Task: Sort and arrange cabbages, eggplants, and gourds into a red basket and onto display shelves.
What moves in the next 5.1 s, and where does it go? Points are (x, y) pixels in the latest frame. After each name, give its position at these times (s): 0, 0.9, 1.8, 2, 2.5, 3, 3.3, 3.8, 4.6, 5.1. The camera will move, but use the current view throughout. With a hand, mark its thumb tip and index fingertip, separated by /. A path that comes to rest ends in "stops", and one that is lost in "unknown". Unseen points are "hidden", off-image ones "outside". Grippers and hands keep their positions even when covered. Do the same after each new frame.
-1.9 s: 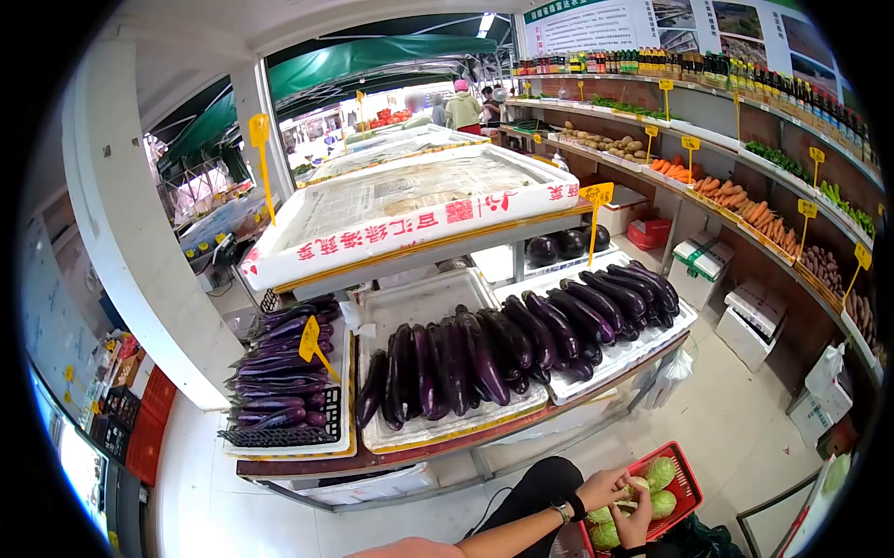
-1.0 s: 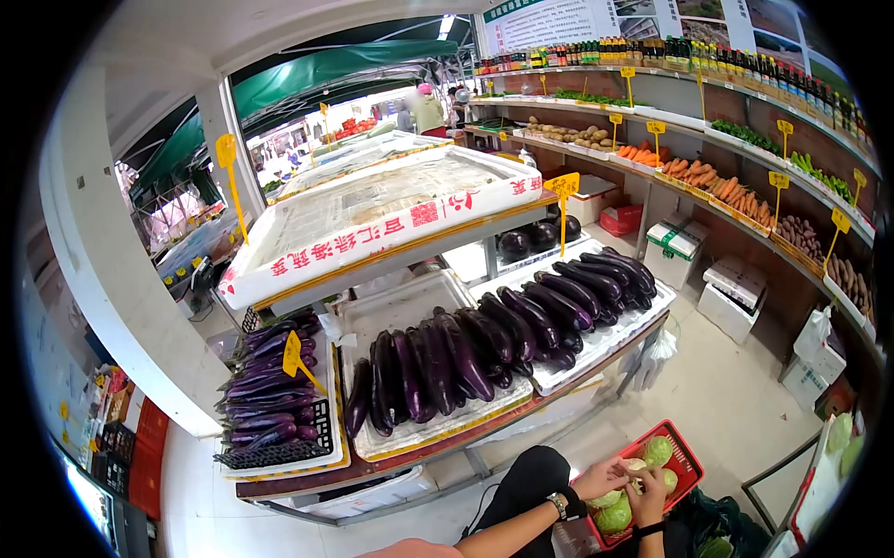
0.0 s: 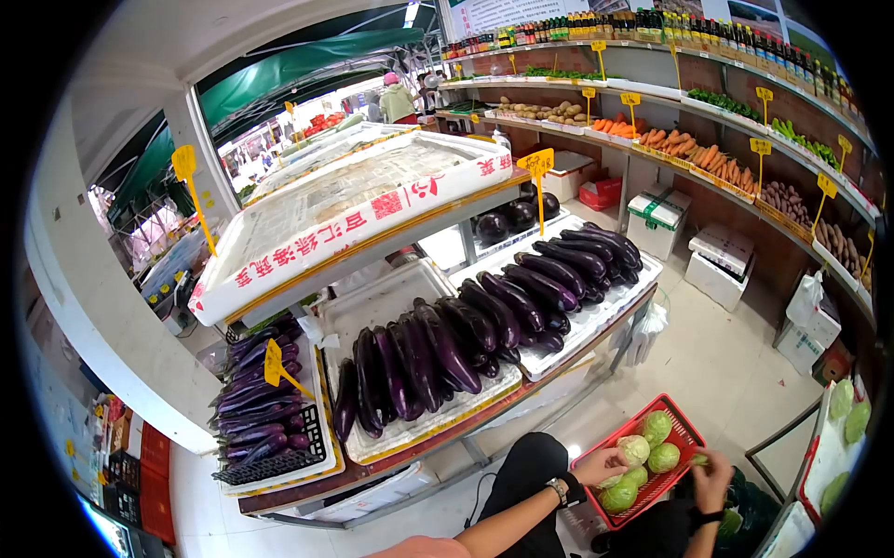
green cabbage: hidden hidden hidden hidden hidden hidden hidden (710, 412) (653, 467) (655, 471)
left hand: (626, 468)/(623, 466) (600, 446)/(599, 448) (607, 461)/(604, 460) (614, 469)/(612, 466) (625, 480)/(621, 475) (633, 481)/(630, 477) (635, 481)/(630, 476) (619, 470)/(614, 465) (620, 468)/(615, 463) (640, 422)/(641, 417)

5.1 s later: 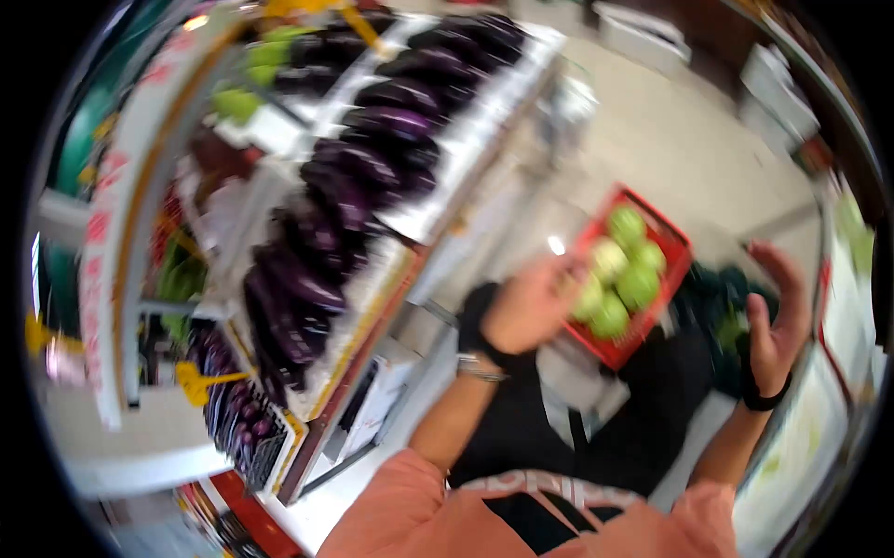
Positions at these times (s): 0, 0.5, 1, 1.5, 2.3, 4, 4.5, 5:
black-framed eyeglasses: hidden hidden (643, 523) (654, 465) (631, 517) hidden hidden hidden
left hand: (579, 286)/(580, 274) outside (591, 496)/(598, 493) (624, 448)/(643, 442) (611, 544)/(608, 535) (301, 400)/(299, 397) (291, 400)/(280, 398) (291, 359)/(280, 354)
right hand: (744, 298)/(765, 251) outside (688, 520)/(711, 524) (703, 469)/(702, 455) (620, 524)/(626, 516) (633, 515)/(632, 504) (633, 503)/(638, 491) (633, 503)/(642, 490)

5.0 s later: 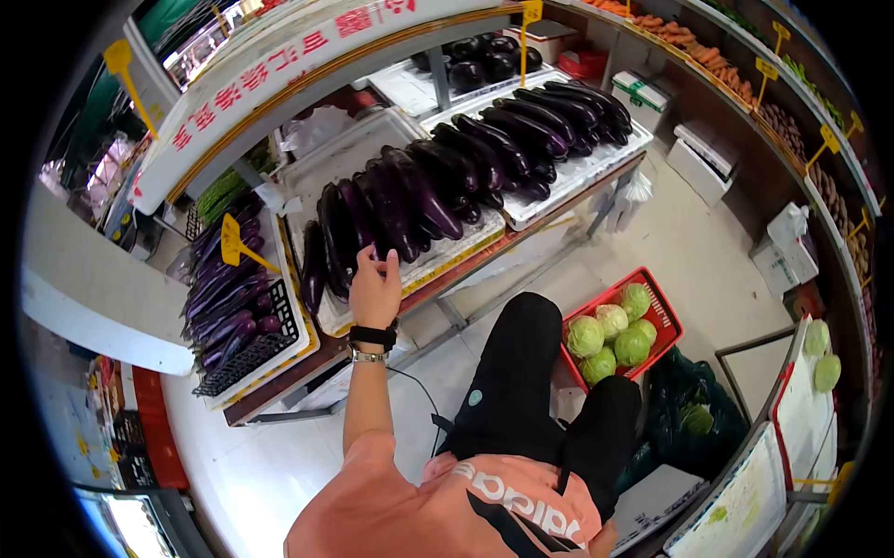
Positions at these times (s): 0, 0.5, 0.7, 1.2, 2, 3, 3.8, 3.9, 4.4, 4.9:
long purple eggplant: (359, 219) (359, 219) (359, 219) (359, 219) (353, 213) (500, 250) (624, 341) (620, 340) (609, 349) (615, 343)
left hand: (394, 255)/(374, 250) (602, 418)/(595, 407) (622, 456)/(617, 444) (603, 460)/(597, 448) (396, 237)/(356, 227) (535, 319)/(523, 288) (518, 327)/(520, 312) (473, 301)/(472, 287) (360, 254)/(339, 246) (357, 257)/(325, 250)
right hand: (588, 527)/(599, 517) (584, 538)/(590, 534) (587, 529)/(592, 523) (599, 526)/(604, 524) (649, 415)/(649, 401) (654, 354)/(651, 332) (610, 353)/(628, 354) (605, 358)/(627, 355) (618, 351)/(619, 349) (641, 353)/(637, 354)

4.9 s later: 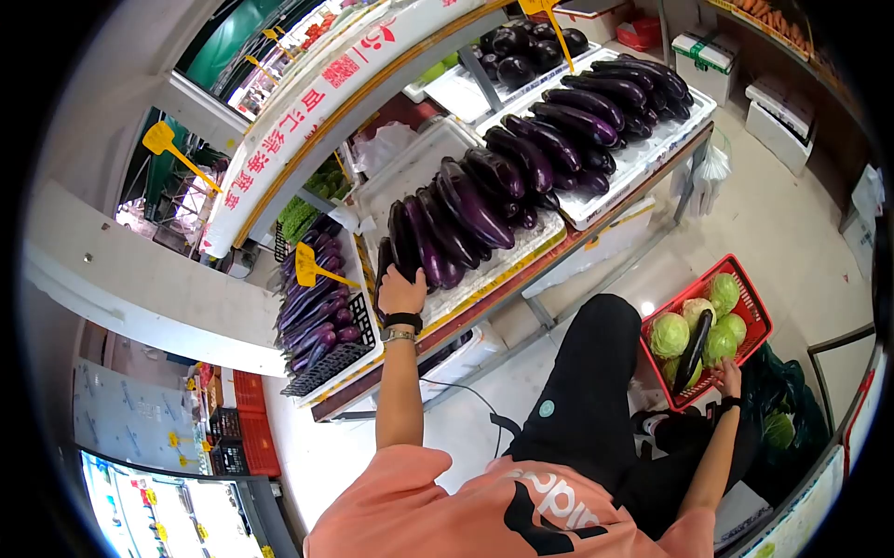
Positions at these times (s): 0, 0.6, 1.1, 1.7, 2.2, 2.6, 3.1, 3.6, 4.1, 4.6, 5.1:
long dark purple eggplant: (404, 243) (382, 248) (619, 272) (714, 340) (694, 331) stops
large thick purple eggplant: (475, 205) (475, 205) (475, 205) (475, 205) (475, 205) (475, 205) (477, 206) (477, 208) (460, 218) (656, 271) (694, 331)
left hand: (420, 272)/(391, 267) (367, 264)/(383, 267) (639, 386)/(631, 326) (670, 397)/(670, 356) (551, 342)/(548, 318) (478, 286)/(473, 273) (480, 200)/(448, 213) (479, 188)/(466, 218) (461, 203)/(443, 211) (667, 341)/(636, 303) (609, 329)/(600, 302)
right hand: (725, 356)/(721, 356) (722, 353)/(718, 357) (689, 389)/(690, 343) (698, 362)/(707, 362) (676, 364)/(700, 357) (675, 373)/(695, 358) (694, 368)/(701, 368) (702, 328)/(698, 324) (672, 342)/(675, 326) (630, 368)/(679, 320) (677, 360)/(704, 345)

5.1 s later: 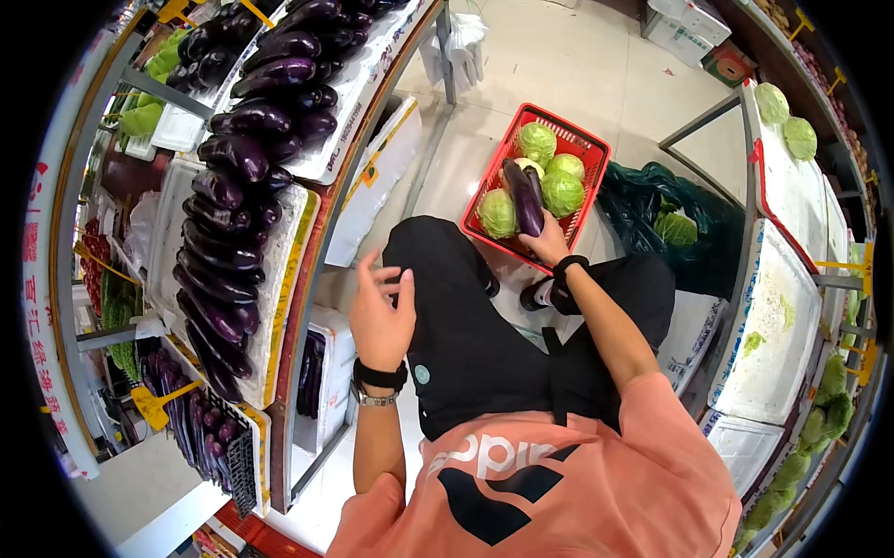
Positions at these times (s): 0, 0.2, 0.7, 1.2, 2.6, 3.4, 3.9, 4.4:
large thick purple eggplant: (522, 198) (516, 201) (506, 207) (510, 215) stops
short blackish eggplant: (218, 190) (218, 190) (218, 190) (218, 190) (183, 216) (573, 188) (554, 191) (546, 194)
left hand: (409, 275)/(381, 253) (395, 287)/(369, 266) (399, 285)/(376, 264) (252, 231)/(227, 231) (161, 230)/(184, 231) (529, 291)/(522, 259) (236, 353)/(224, 345) (232, 367)/(215, 378)
right hand: (522, 237)/(541, 205) (514, 240)/(533, 206) (511, 249)/(524, 220) (524, 242)/(531, 218) (542, 208)/(546, 194) (558, 221)/(578, 202) (549, 218)/(572, 205) (558, 222)/(570, 205)

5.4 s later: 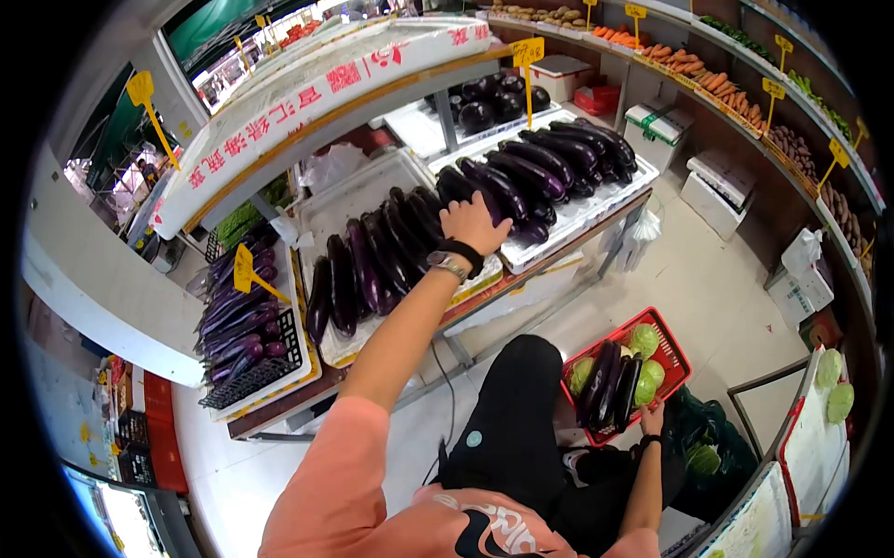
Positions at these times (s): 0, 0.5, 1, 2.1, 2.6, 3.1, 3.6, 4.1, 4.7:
short purple eggplant: (467, 193) (467, 192) (410, 182) (658, 393) (662, 387) (661, 390) (667, 398) stops
left hand: (505, 225)/(474, 197) (498, 219)/(464, 194) (420, 187)/(422, 192) (593, 395)/(600, 358) (526, 349)/(527, 325) (536, 254)/(533, 235) (508, 185)/(483, 188) (499, 174)/(485, 182) (480, 164)/(471, 176)
right hand: (643, 405)/(657, 396) (641, 416)/(654, 409) (638, 400)/(650, 389) (654, 389)/(666, 394) (655, 388)/(670, 392) (649, 398)/(667, 397) (691, 379)/(686, 382) (806, 475)/(769, 490) (791, 478)/(748, 494)

